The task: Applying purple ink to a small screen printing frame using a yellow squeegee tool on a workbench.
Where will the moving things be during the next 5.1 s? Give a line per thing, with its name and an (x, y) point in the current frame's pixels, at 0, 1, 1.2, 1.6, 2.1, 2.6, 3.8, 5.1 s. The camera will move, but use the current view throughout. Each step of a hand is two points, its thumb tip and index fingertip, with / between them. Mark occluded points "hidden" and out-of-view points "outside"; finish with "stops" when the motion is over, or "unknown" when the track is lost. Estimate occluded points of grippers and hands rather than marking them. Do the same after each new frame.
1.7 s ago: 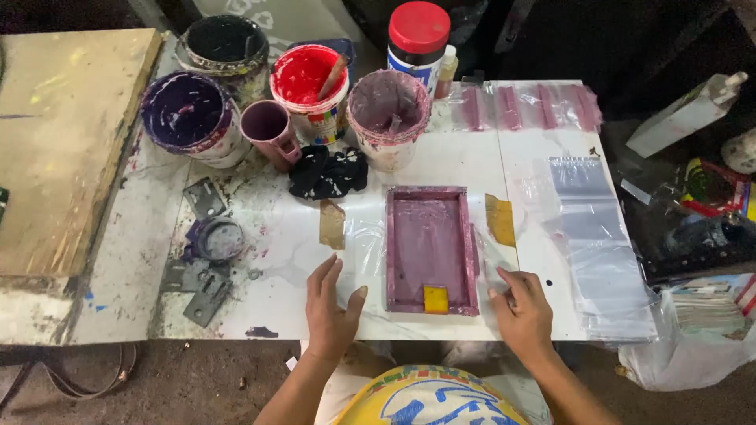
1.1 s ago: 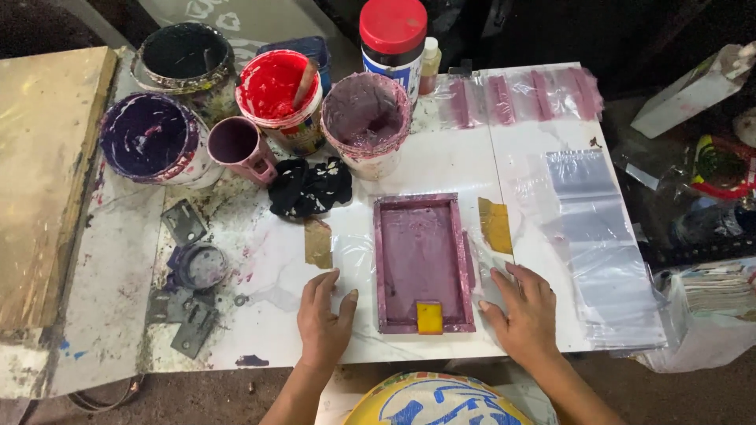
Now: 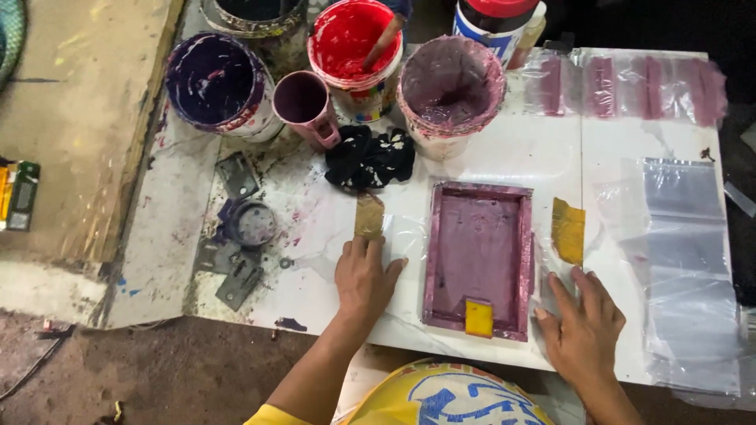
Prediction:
purple-stained screen printing frame: (478, 260) (478, 260) (478, 260) (478, 260) (478, 260) (478, 260) (477, 259) (451, 262)
left hand: (401, 260)/(380, 247) (368, 254)/(378, 240) (388, 255)/(364, 231) (369, 258)/(374, 242) (438, 257)/(426, 242) (437, 257)/(425, 247) (431, 256)/(425, 248) (408, 259)/(401, 249)
right hand: (541, 314)/(551, 280) (541, 311)/(555, 279) (541, 311)/(555, 279) (541, 313)/(553, 280) (535, 304)/(541, 277) (535, 303)/(541, 277) stops

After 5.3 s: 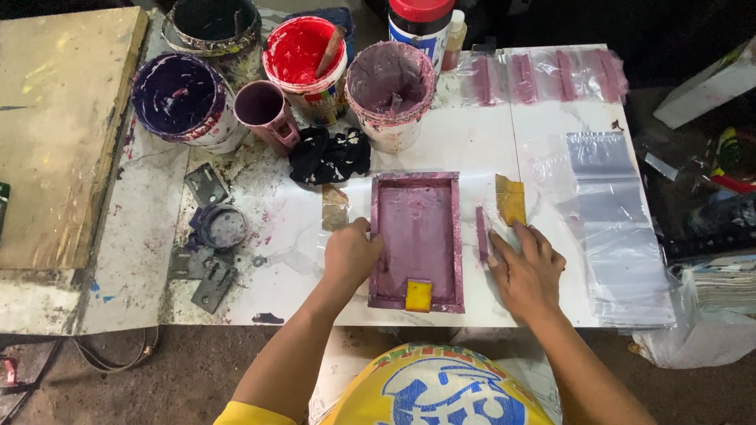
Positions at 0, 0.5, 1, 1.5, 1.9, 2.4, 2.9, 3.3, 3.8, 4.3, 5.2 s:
clear plastic sheet with purple stripes: (418, 234) (418, 234) (420, 233) (423, 233) (432, 233) (468, 232) (481, 233) (484, 233) (487, 231) stops
right hand: (493, 256)/(492, 237) (502, 216)/(499, 204) (492, 217)/(495, 216) (497, 210)/(496, 206) (503, 210)/(505, 202) (526, 210)/(528, 200) (537, 216)/(539, 207) (542, 213)/(543, 205) (543, 212)/(546, 202) (546, 212)/(546, 203) (589, 207)/(588, 198)

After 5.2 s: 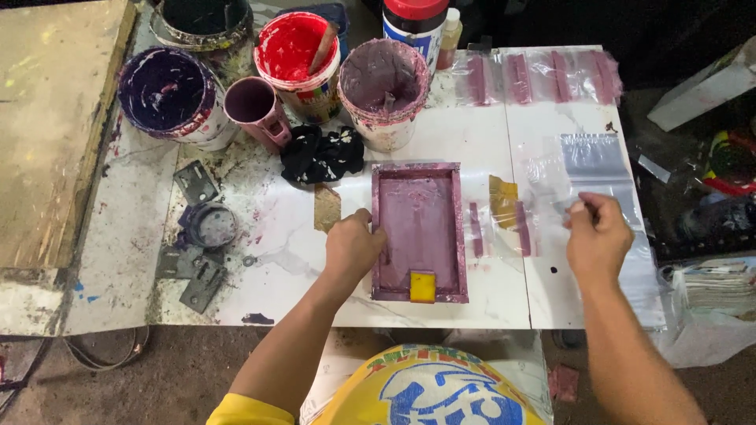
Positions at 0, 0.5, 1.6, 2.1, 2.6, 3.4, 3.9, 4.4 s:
right hand: (580, 207)/(579, 197) (545, 254)/(543, 242) (488, 303)/(486, 287) (482, 295)/(481, 284) (478, 306)/(479, 287) stops

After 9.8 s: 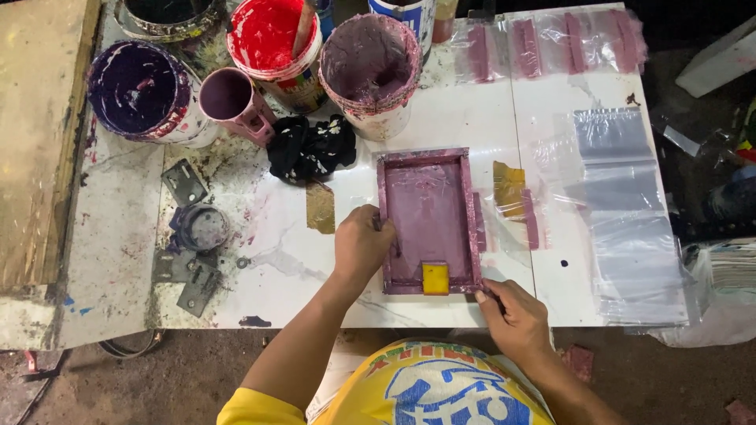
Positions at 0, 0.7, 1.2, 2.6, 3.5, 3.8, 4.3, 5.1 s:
left hand: (385, 224)/(380, 228) (386, 226)/(377, 230) (386, 225)/(379, 228) (384, 226)/(377, 232) (386, 225)/(377, 233) (383, 225)/(375, 231) (351, 227)/(349, 212) (369, 240)/(367, 217)
right hand: (480, 296)/(482, 281) (480, 295)/(482, 283) (479, 296)/(483, 282) (476, 296)/(481, 274) (477, 297)/(480, 277) (470, 299)/(479, 275) (468, 306)/(480, 278) (501, 296)/(507, 267)

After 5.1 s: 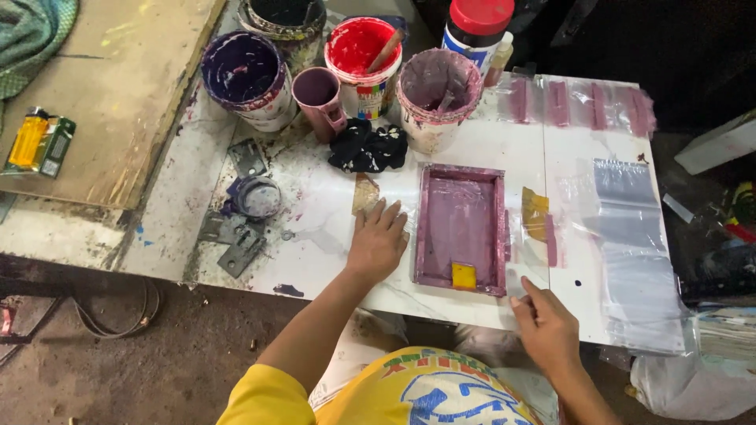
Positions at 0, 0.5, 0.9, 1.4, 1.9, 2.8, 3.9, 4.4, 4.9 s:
small yellow squeegee: (464, 276) (464, 276) (464, 276) (464, 276) (461, 276) (467, 250) (461, 266) (472, 228) (482, 196)
left hand: (405, 233)/(404, 214) (406, 226)/(401, 204) (402, 227)/(389, 202) (410, 243)/(402, 211) (433, 286)/(428, 258) (446, 285)/(427, 243) stops
right hand: (518, 302)/(524, 279) (523, 299)/(529, 281) (522, 298)/(529, 281) (521, 299)/(527, 282) (462, 295)/(469, 277) (471, 251)/(474, 251) (462, 267)/(463, 269) (488, 277)/(487, 277) (480, 196)/(488, 193)

